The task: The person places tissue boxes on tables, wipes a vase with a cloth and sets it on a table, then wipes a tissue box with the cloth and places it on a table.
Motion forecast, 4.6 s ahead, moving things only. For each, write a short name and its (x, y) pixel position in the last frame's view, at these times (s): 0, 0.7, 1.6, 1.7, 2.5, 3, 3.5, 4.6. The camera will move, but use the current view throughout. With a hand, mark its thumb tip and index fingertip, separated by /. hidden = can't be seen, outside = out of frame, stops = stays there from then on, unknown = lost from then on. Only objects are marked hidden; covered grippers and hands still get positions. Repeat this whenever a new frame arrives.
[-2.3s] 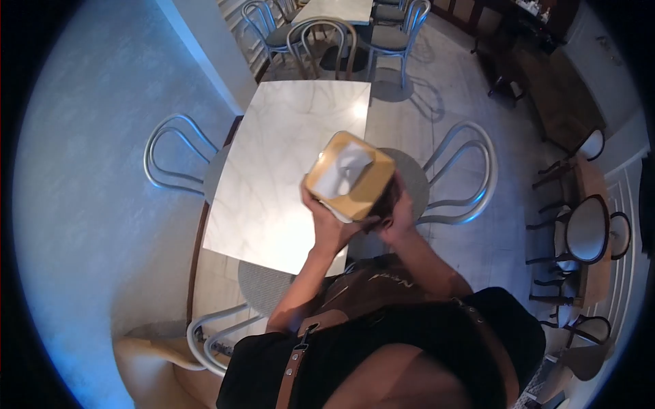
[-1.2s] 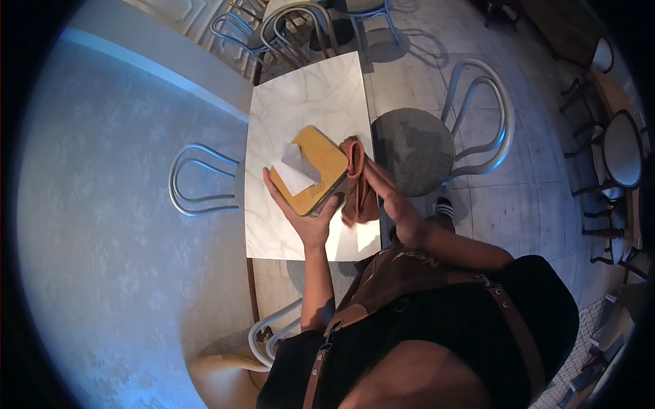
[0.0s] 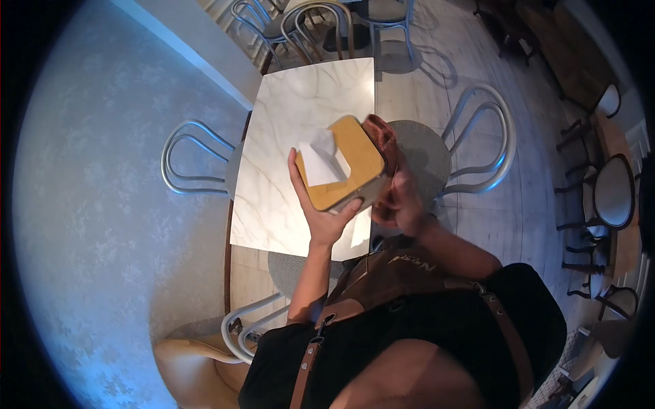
tissue box with wooden lid: (341, 166) (345, 173) (360, 193) (369, 205) (375, 212) (363, 209) (357, 211) (372, 226)
reddish-brown cloth: (385, 164) (384, 173) (390, 165) (384, 161) (387, 169) (399, 197) (402, 223) (406, 174)
left hand: (361, 205)/(293, 159) (308, 180)/(329, 168) (343, 205)/(337, 181) (351, 215)/(344, 185) (354, 214)/(347, 185) (340, 211)/(337, 184) (335, 213)/(337, 183) (346, 222)/(354, 191)
right hand: (398, 182)/(375, 154) (399, 167)/(380, 140) (400, 156)/(382, 148) (388, 156)/(371, 151) (395, 182)/(376, 177) (402, 197)/(385, 192) (405, 220)/(390, 216) (401, 158)/(391, 150)

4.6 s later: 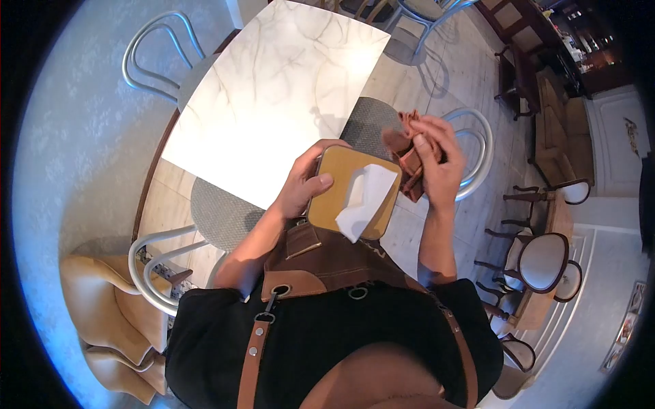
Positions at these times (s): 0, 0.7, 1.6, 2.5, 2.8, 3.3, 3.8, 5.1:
tissue box with wooden lid: (354, 193) (346, 196) (332, 170) (333, 176) (330, 136) (327, 103) (332, 117) (316, 121)
reddish-brown cloth: (411, 156) (355, 140) (343, 134) (350, 140) (371, 122) (367, 81) (380, 94) (384, 135)
left hand: (331, 177)/(345, 148) (319, 162)/(329, 130) (279, 142)/(329, 130) (299, 141)/(336, 132) (281, 111)/(319, 108) (282, 78)/(317, 81) (286, 91)/(323, 95) (257, 98)/(310, 90)
right hand: (413, 139)/(409, 126) (344, 149)/(336, 144) (357, 127)/(340, 107) (351, 154)/(334, 158) (364, 109)/(349, 102) (345, 73)/(331, 68) (360, 91)/(348, 83) (384, 122)/(369, 115)

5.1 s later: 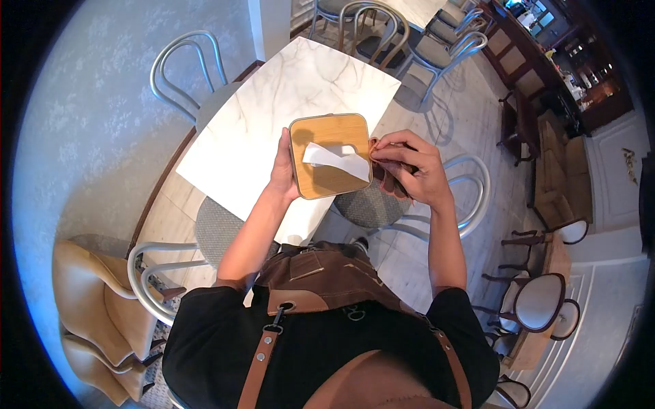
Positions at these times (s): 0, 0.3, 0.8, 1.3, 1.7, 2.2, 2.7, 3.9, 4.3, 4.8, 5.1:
tissue box with wooden lid: (331, 156) (336, 161) (319, 172) (327, 177) (326, 168) (397, 131) (405, 135) (441, 139) (430, 135) (442, 139) (437, 139)
reddish-brown cloth: (388, 172) (391, 164) (375, 186) (369, 176) (377, 160) (430, 166) (450, 168) (476, 154) (473, 150) (481, 153) (481, 147)
left hand: (282, 129)/(327, 129) (285, 129)/(336, 126) (304, 149)/(339, 147) (329, 164)/(347, 161) (320, 156)/(345, 151) (366, 124)/(386, 120) (387, 137)/(378, 125) (451, 149)/(412, 134) (443, 155)/(401, 139) (447, 159)/(427, 139) (440, 159)/(424, 140)
right hand: (389, 161)/(377, 154) (390, 160)/(378, 148) (382, 185)/(372, 175) (382, 197)/(373, 189) (386, 175)/(380, 165) (436, 176)/(432, 164) (452, 164)/(449, 155) (473, 170)/(482, 157) (465, 175)/(478, 156) (484, 166)/(482, 137) (484, 159)/(487, 133)

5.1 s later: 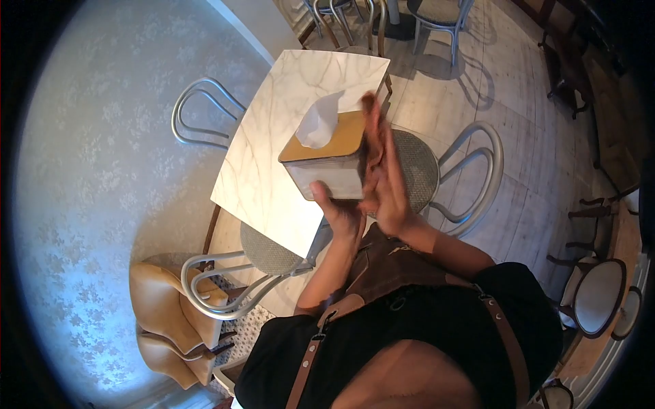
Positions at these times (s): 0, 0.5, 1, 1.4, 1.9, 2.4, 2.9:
tissue box with wooden lid: (325, 153) (365, 154) (372, 163) (367, 176) (270, 224) (268, 155) (273, 146)
reddish-brown cloth: (372, 148) (415, 168) (415, 175) (410, 187) (374, 233) (347, 264) (354, 276)
left hand: (308, 186)/(324, 155) (317, 182)/(332, 152) (377, 208)/(326, 146) (330, 203)/(339, 168) (278, 251)/(242, 202) (281, 169)/(253, 158) (285, 159)/(265, 147)
right hand: (379, 165)/(386, 122) (419, 154)/(403, 130) (429, 172)/(411, 137) (423, 176)/(406, 155) (317, 201)/(293, 195) (358, 250)/(349, 243) (373, 265)/(360, 254)

